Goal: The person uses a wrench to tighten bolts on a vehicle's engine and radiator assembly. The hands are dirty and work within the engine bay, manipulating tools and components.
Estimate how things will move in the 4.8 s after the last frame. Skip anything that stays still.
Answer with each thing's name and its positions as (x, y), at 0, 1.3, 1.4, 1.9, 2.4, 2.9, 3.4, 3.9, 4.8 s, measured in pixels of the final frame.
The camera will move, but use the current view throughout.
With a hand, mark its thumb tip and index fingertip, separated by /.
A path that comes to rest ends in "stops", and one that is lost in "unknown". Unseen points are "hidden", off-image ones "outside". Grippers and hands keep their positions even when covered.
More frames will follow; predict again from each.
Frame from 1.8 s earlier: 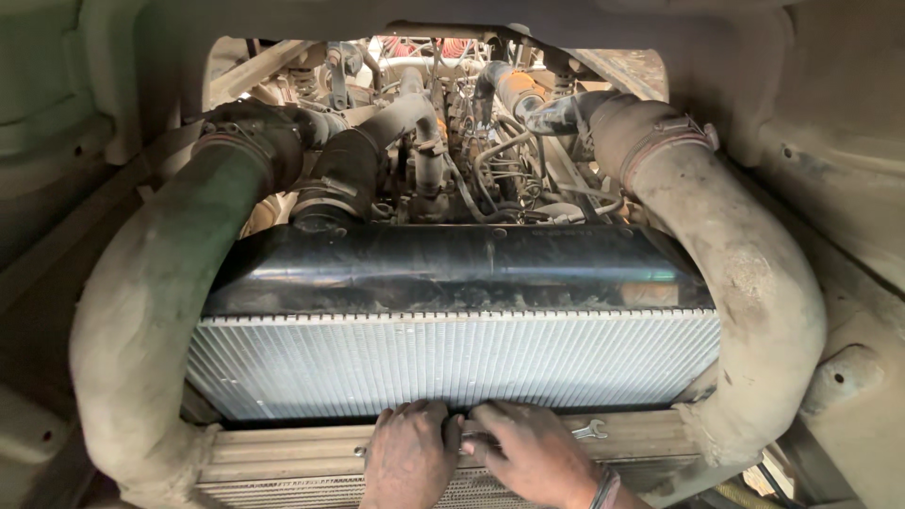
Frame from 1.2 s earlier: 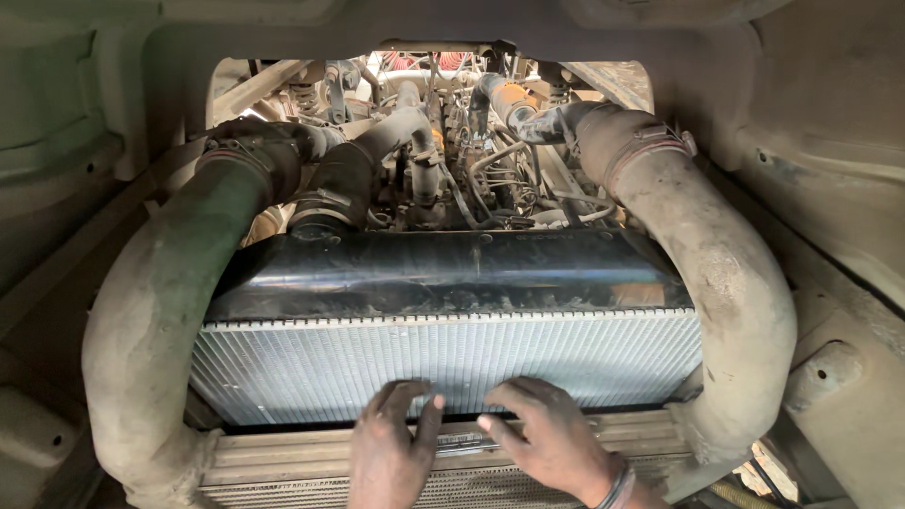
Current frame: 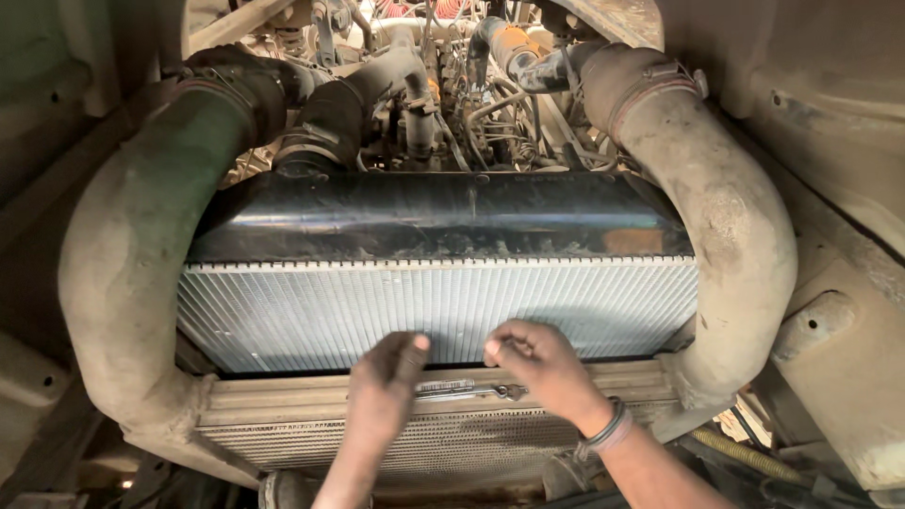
left hand: (423, 341)/(418, 343) (455, 372)/(437, 371) (455, 372)/(437, 356) (453, 371)/(439, 349) stops
right hand: (488, 348)/(491, 358) (470, 373)/(488, 373) (472, 374)/(489, 373) (473, 371)/(470, 340) (472, 375)/(459, 329) (471, 374)/(462, 327) (469, 374)/(458, 327) stops

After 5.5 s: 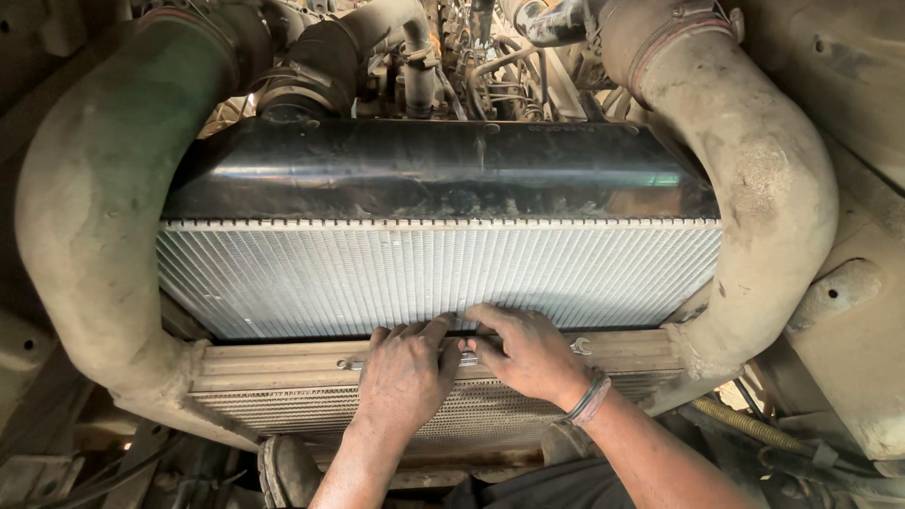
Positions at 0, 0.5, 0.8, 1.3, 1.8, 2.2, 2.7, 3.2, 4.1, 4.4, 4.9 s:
right hand: (468, 346)/(464, 316) (471, 340)/(464, 303) (470, 342)/(462, 300) (473, 340)/(465, 300) (472, 339)/(465, 303) (472, 339)/(467, 300) (471, 343)/(464, 302) (469, 340)/(463, 301) (469, 342)/(460, 306) (474, 336)/(469, 311) (492, 309)/(483, 305)

